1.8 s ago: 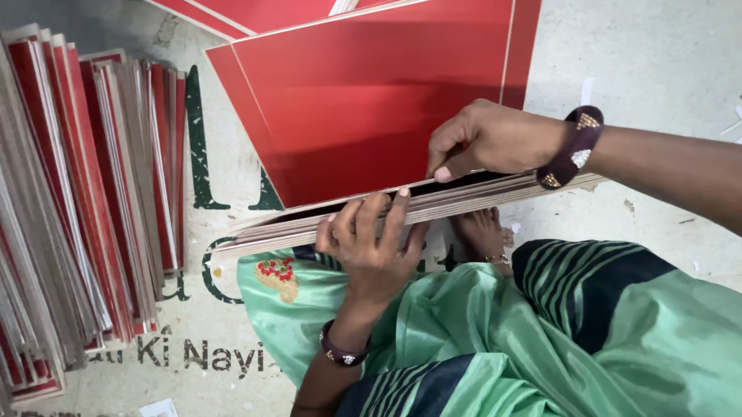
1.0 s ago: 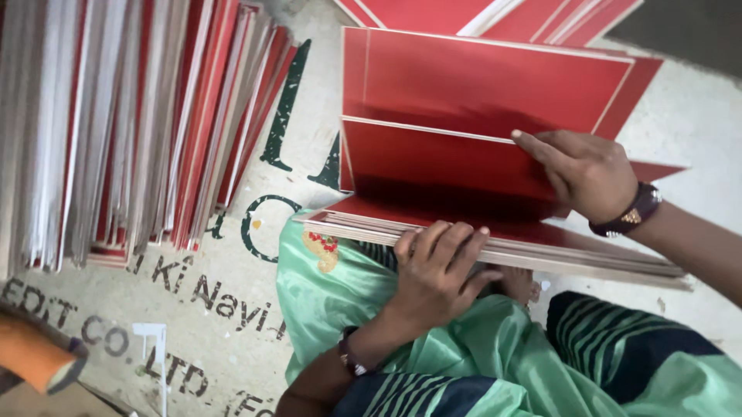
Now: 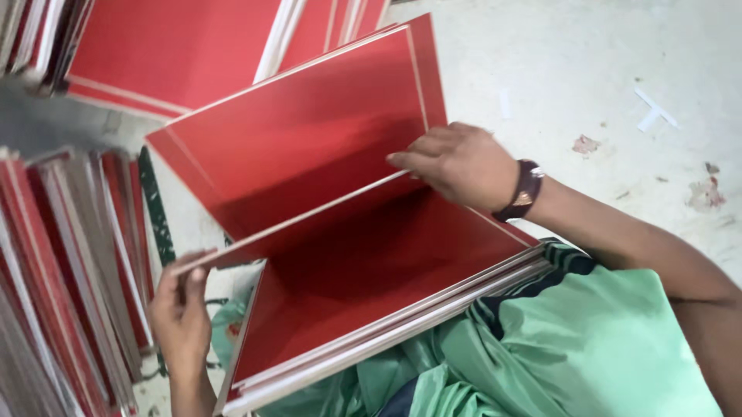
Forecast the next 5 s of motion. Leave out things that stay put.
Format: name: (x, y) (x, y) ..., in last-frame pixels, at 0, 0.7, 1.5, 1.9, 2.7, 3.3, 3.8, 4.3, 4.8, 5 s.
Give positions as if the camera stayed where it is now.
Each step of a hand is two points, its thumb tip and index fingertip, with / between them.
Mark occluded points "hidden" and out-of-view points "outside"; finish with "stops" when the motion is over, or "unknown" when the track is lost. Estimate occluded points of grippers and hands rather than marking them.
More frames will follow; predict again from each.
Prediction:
stack of red boards: (377, 307) (377, 307) (377, 307) (377, 307) (369, 299) (373, 308) (363, 293) (338, 295) (333, 207) (328, 200)
red board with pale edges: (319, 220) (326, 213) (322, 218) (340, 206) (327, 149) (269, 128) (277, 165) stops
left hand: (202, 265)/(199, 249) (174, 277)/(180, 268) (169, 277)/(173, 268) (197, 267)/(195, 249) (206, 180)/(211, 170) (119, 170)/(121, 162) (90, 277)/(91, 255) (220, 335)/(215, 328) (355, 200)/(329, 165) (341, 181)/(325, 147)
right hand: (420, 173)/(393, 159) (472, 156)/(476, 150) (467, 185)/(472, 173) (445, 223)/(446, 188) (502, 276)/(444, 252) (538, 300)/(484, 267) (415, 201)/(382, 147) (434, 291)/(390, 270) (366, 165)/(361, 160) (352, 140)/(356, 140)

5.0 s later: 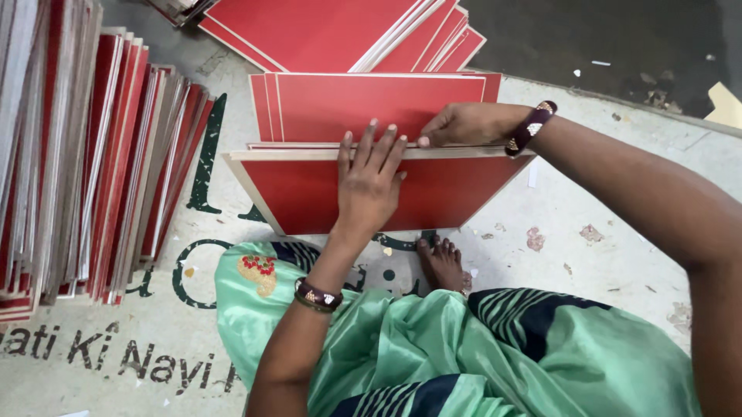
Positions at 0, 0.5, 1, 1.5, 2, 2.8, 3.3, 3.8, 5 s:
stack of red boards: (383, 183) (375, 183) (377, 188) (388, 200) (392, 210) (392, 226) (399, 231) (389, 216) (392, 222)
red board with pale edges: hidden hidden hidden hidden (386, 186) (383, 177) (392, 158) (380, 130) (380, 130)
left hand: (400, 171)/(401, 137) (417, 311)/(434, 306) (370, 270)/(366, 270) (398, 198)/(393, 174) (397, 219)/(393, 194) (412, 232)/(396, 205) (420, 237)/(407, 215) (409, 224)/(397, 202) (407, 233)/(393, 218)
right hand: (423, 142)/(420, 148) (416, 132)/(425, 144) (417, 144)/(426, 153) (410, 167)/(416, 177) (408, 166)/(413, 174) (423, 158)/(409, 150) (455, 111)/(443, 116) (429, 166)/(419, 151) (416, 173)/(407, 170)

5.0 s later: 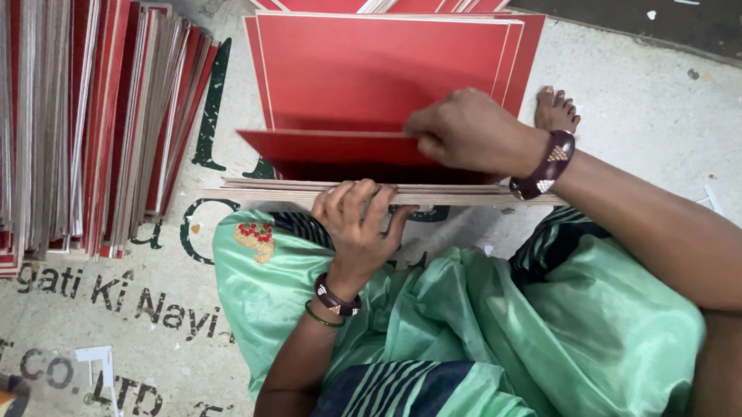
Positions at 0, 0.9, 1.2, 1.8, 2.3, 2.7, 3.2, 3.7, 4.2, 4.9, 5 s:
stack of red boards: (388, 195) (387, 195) (384, 196) (382, 191) (391, 197) (390, 190) (389, 194) (395, 192) (397, 223) (385, 200) (384, 202)
red board with pale edges: (377, 154) (379, 96) (379, 96) (379, 96) (379, 96) hidden hidden hidden hidden hidden hidden
red board with pale edges: hidden hidden hidden (381, 173) (397, 118) (403, 85) (403, 85) (403, 85) hidden hidden hidden
red board with pale edges: hidden hidden hidden hidden hidden hidden (373, 176) (377, 153) (391, 115) (408, 94) (408, 94)
left hand: (409, 206)/(392, 189) (409, 205)/(390, 191) (411, 207)/(390, 191) (411, 205)/(391, 184) (410, 209)/(393, 187) (409, 206)/(391, 185) (414, 205)/(397, 184) (417, 202)/(400, 180) (402, 247)/(399, 232) (406, 210)/(391, 195) (405, 214)/(391, 200)
right hand: (423, 139)/(414, 134) (416, 157)/(416, 152) (423, 181)/(417, 178) (422, 159)/(419, 156) (445, 66)/(425, 58) (422, 167)/(416, 157) (426, 165)/(426, 161) (437, 118)/(435, 114) (462, 60)/(454, 52) (425, 184)/(416, 182) (420, 184)/(412, 185)

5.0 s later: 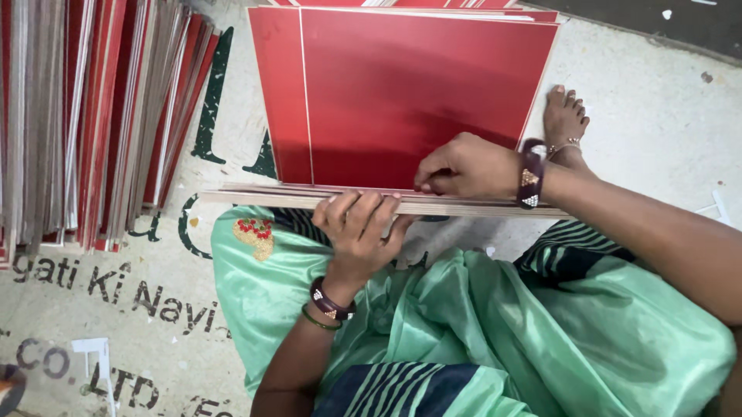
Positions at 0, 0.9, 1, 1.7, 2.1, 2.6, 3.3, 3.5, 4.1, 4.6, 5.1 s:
stack of red boards: (388, 202) (387, 183) (388, 181) (390, 187) (387, 187) (389, 182) (395, 181) (385, 183) (391, 178) (394, 179) (380, 184)
red board with pale edges: hidden hidden hidden hidden hidden (384, 142) (380, 48) (343, 68) (343, 68) hidden hidden
red board with pale edges: hidden hidden hidden hidden hidden hidden hidden hidden (395, 124) (389, 73) (407, 82)
left hand: (410, 214)/(396, 200) (413, 193)/(397, 177) (415, 191)/(397, 174) (418, 196)/(401, 180) (417, 196)/(400, 180) (422, 190)/(402, 171) (419, 192)/(400, 171) (419, 192)/(397, 172) (425, 187)/(405, 164) (426, 189)/(405, 168) (419, 190)/(400, 169)
right hand: (426, 184)/(418, 185) (418, 168)/(426, 169) (419, 166)/(419, 165) (425, 170)/(416, 172) (422, 171)/(416, 173) (428, 113)/(428, 115) (460, 17)/outside (425, 161)/(420, 141) (450, 95)/(446, 93) (473, 24)/outside (432, 159)/(425, 144)

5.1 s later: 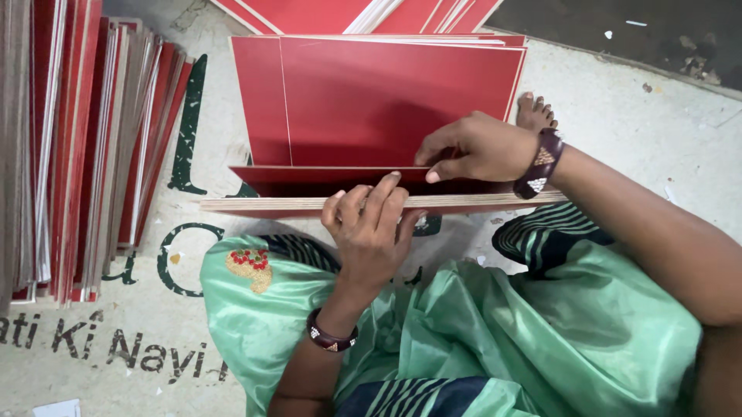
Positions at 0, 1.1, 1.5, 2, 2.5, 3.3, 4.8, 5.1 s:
stack of red boards: (383, 205) (384, 206) (395, 228) (393, 227) (386, 217) (388, 222) (371, 212) (375, 212)
red board with pale edges: (365, 181) (362, 121) (362, 121) (362, 121) hidden hidden hidden hidden
red board with pale edges: hidden hidden hidden (381, 165) (408, 128) (408, 128) hidden hidden
red board with tan border: hidden hidden hidden hidden hidden (376, 165) (403, 125) (403, 125)
left hand: (421, 208)/(402, 188) (406, 206)/(407, 190) (404, 233)/(406, 228) (397, 230)/(404, 222) (404, 219)/(403, 217) (405, 218)/(405, 221) (398, 215)/(394, 211) (398, 213)/(392, 205)
right hand: (431, 177)/(421, 162) (435, 196)/(430, 195) (438, 222)/(430, 223) (424, 135)/(415, 119) (423, 193)/(412, 185) (429, 132)/(421, 125) (418, 200)/(419, 199) (418, 192)/(419, 192)

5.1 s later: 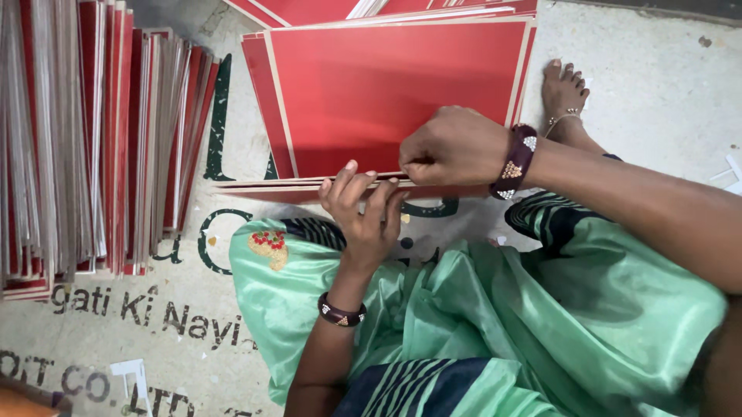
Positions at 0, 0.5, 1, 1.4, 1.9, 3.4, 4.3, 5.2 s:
stack of red boards: (377, 189) (406, 227) (402, 198) (378, 195) (411, 210) (422, 213) (394, 140) (387, 151)
red board with tan border: hidden (392, 132) (404, 87) (403, 104) (403, 104) hidden hidden hidden
red board with tan border: hidden hidden hidden hidden (397, 147) (406, 68) hidden hidden
left hand: (402, 190)/(393, 181) (399, 238)/(398, 243) (399, 200)/(393, 202) (390, 192)/(390, 190) (392, 209)/(393, 215) (393, 211)/(391, 216) (359, 118)/(320, 87) (289, 128)/(276, 116)
right hand: (416, 167)/(419, 167) (422, 83)/(415, 60) (488, 34)/outside (406, 182)/(404, 181) (422, 106)/(410, 85) (411, 124)/(419, 108) (503, 118)/(497, 80) (491, 94)/(516, 71)

